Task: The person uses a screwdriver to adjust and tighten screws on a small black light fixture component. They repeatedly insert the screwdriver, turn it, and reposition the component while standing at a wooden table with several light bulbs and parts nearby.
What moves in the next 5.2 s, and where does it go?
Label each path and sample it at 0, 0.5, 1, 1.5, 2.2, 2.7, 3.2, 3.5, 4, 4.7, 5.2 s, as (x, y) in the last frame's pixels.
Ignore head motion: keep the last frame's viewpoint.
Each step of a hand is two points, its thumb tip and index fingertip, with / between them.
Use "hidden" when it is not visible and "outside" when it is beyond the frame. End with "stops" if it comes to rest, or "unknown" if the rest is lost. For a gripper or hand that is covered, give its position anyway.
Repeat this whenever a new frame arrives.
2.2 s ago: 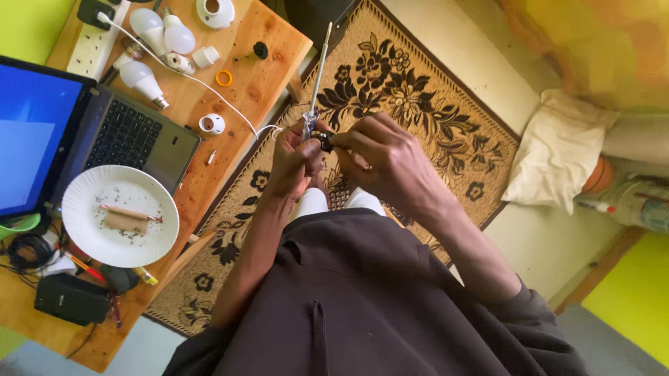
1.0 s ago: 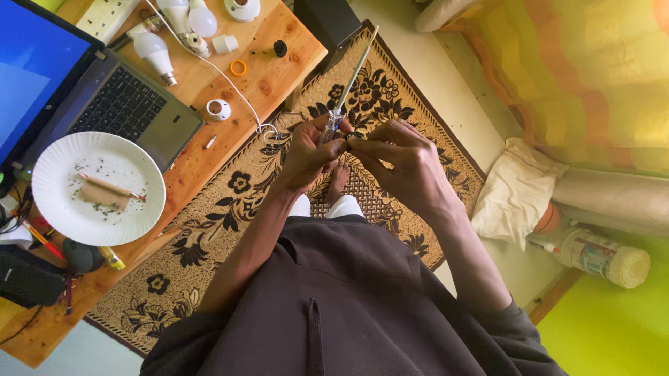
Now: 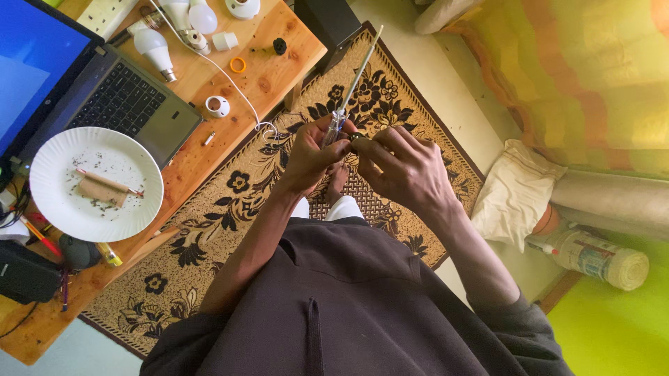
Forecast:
clear-handled screwdriver: (345, 102) (344, 101) (340, 103) (341, 104) (355, 119) (440, 80) (417, 174) stops
small black lamp socket component: (354, 140) (355, 138) (353, 140) (352, 144) (360, 164) (352, 164) (343, 151) stops
short piece of dark electrical wire: hidden hidden hidden hidden hidden (330, 146) (319, 133) (320, 129) (321, 130) (320, 133) (321, 138)
left hand: (350, 144)/(353, 132) (348, 146)/(350, 131) (351, 147)/(349, 132) (347, 149)/(349, 136) (346, 167)/(356, 154) (339, 169)/(351, 150) (329, 155)/(339, 137) (329, 154)/(339, 133) (331, 153)/(340, 135) (332, 156)/(338, 136) (338, 161)/(340, 141)
right hand: (362, 152)/(357, 146) (360, 152)/(363, 143) (358, 153)/(361, 146) (362, 157)/(362, 146) (360, 127)/(350, 124) (438, 89)/(432, 83) (423, 184)/(421, 178) (424, 187)/(422, 179) (422, 189)/(421, 179) (425, 190)/(417, 179) (426, 193)/(415, 177)

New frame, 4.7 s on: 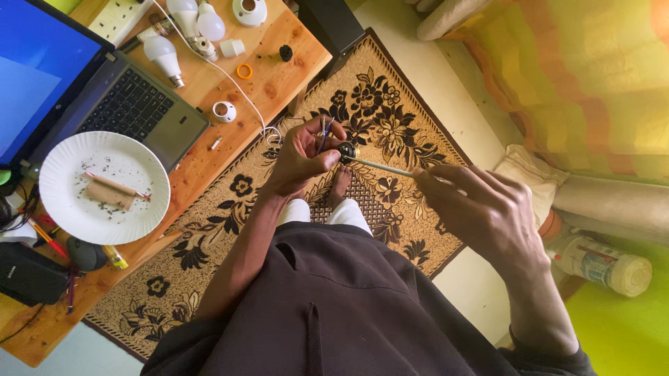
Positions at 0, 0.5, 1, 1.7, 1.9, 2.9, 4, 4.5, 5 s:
clear-handled screwdriver: (421, 176) (421, 178) (422, 181) (422, 169) (425, 169) (425, 158) (407, 165) (418, 165) (420, 159)
small black lamp socket component: (346, 153) (348, 155) (350, 156) (347, 149) (347, 149) (346, 148) (369, 148) (381, 146) (389, 135)
short piece of dark electrical wire: (323, 136) (325, 140) (328, 142) (323, 137) (323, 136) (322, 137) (338, 137) (351, 138) (363, 151)
left hand: (335, 159)/(341, 139) (341, 163)/(343, 143) (347, 166)/(347, 144) (339, 157)/(341, 138) (339, 156)/(342, 137) (339, 155)/(341, 136) (360, 154)/(360, 138) (345, 153)/(344, 138) (365, 157)/(369, 146)
right hand: (428, 191)/(419, 180) (428, 195)/(417, 179) (429, 196)/(424, 171) (438, 186)/(442, 158) (448, 181)/(455, 162) (471, 137)/(459, 156) (368, 165)/(373, 136) (380, 157)/(388, 132) (384, 147)/(396, 123)

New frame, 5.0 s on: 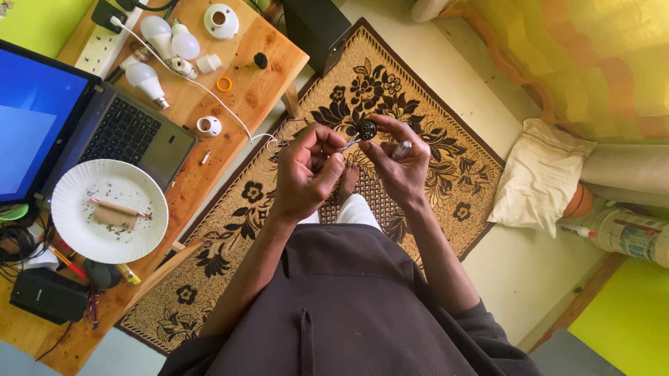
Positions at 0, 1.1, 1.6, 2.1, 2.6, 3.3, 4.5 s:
left hand: (339, 156)/(341, 144) (353, 151)/(345, 147) (350, 150)/(349, 143) (346, 143)/(348, 138) (348, 140)/(347, 142) (348, 142)/(344, 142) (348, 146)/(348, 145)

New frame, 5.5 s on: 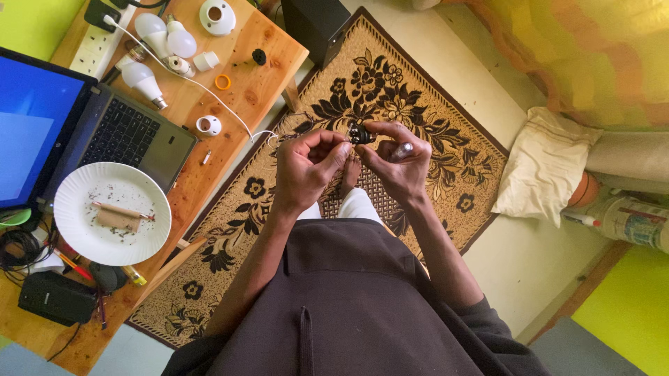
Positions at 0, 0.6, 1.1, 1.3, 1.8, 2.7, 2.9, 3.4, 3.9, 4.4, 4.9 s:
small black lamp socket component: (361, 135) (354, 140) (352, 137) (353, 136) (358, 133) (353, 139) (355, 138) (358, 133) (354, 135) (353, 131) (343, 120)
short piece of dark electrical wire: (337, 145) (323, 153) (318, 149) (318, 147) (320, 153) (330, 153) (330, 155) hidden hidden hidden hidden
left hand: (345, 146)/(348, 146) (340, 147)/(342, 143) (333, 141)/(333, 140) (336, 139)/(335, 139) (338, 146)/(338, 137) (341, 147)/(338, 148) (345, 146)/(342, 144) (339, 147)/(343, 141) (340, 145)/(342, 143) (341, 137)/(339, 136) (327, 126)/(330, 125)
right hand: (361, 144)/(370, 123) (353, 151)/(359, 129) (353, 146)/(359, 124) (353, 147)/(359, 125) (358, 142)/(366, 119) (353, 149)/(358, 128) (355, 148)/(362, 126) (358, 144)/(367, 121) (355, 148)/(361, 126) (354, 142)/(359, 121) (348, 138)/(360, 114)

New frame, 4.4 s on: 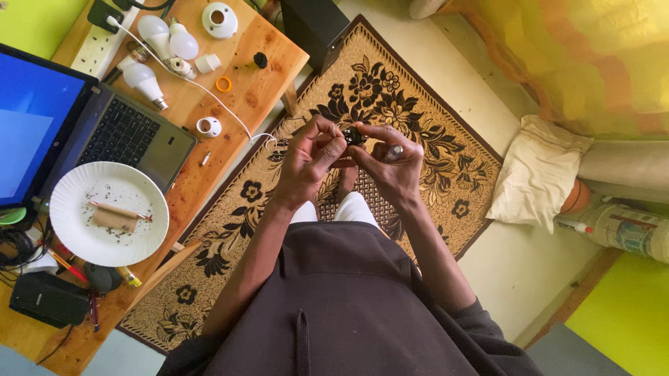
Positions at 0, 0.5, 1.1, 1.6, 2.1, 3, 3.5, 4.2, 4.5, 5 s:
clear-handled screwdriver: (394, 153) (390, 152) (382, 154) (381, 157) (383, 150) (410, 163) (410, 161) (409, 162) (408, 162) (413, 157)
small black lamp socket component: (353, 136) (345, 125) (352, 133) (349, 137) (338, 134) (333, 141) (334, 144) stops
left hand: (342, 141)/(341, 140) (329, 131)/(332, 130) (335, 142)/(335, 140) (335, 140)/(329, 140) (324, 134)/(321, 135) (320, 145)/(309, 150) (319, 150)/(309, 151) (320, 150)/(309, 154) (320, 150)/(309, 154) (325, 155)/(313, 163)
right hand: (354, 146)/(360, 126) (349, 143)/(361, 119) (354, 144)/(358, 118) (352, 150)/(353, 124) (372, 151)/(366, 110) (472, 179)/(474, 159) (467, 175)/(475, 158) (458, 168)/(469, 155) (456, 165)/(466, 153) (459, 153)/(467, 147)

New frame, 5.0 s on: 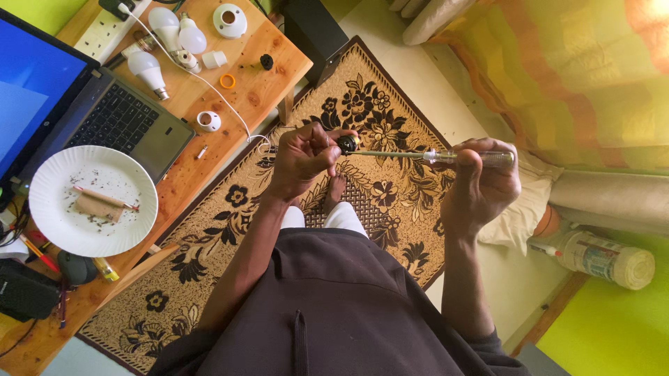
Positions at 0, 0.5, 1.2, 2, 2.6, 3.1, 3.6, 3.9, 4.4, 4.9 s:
clear-handled screwdriver: (423, 156) (412, 157) (408, 154) (409, 155) (409, 156) (412, 159) (414, 158) (411, 157) stops
right hand: (468, 152)/(473, 148) (470, 161)/(489, 132) (474, 162)/(456, 150) (465, 161)/(459, 152) (461, 163)/(457, 157) (467, 153)/(452, 148) (462, 152)/(459, 165) (456, 164)/(466, 156) (452, 170)/(458, 163) (463, 159)/(451, 161)

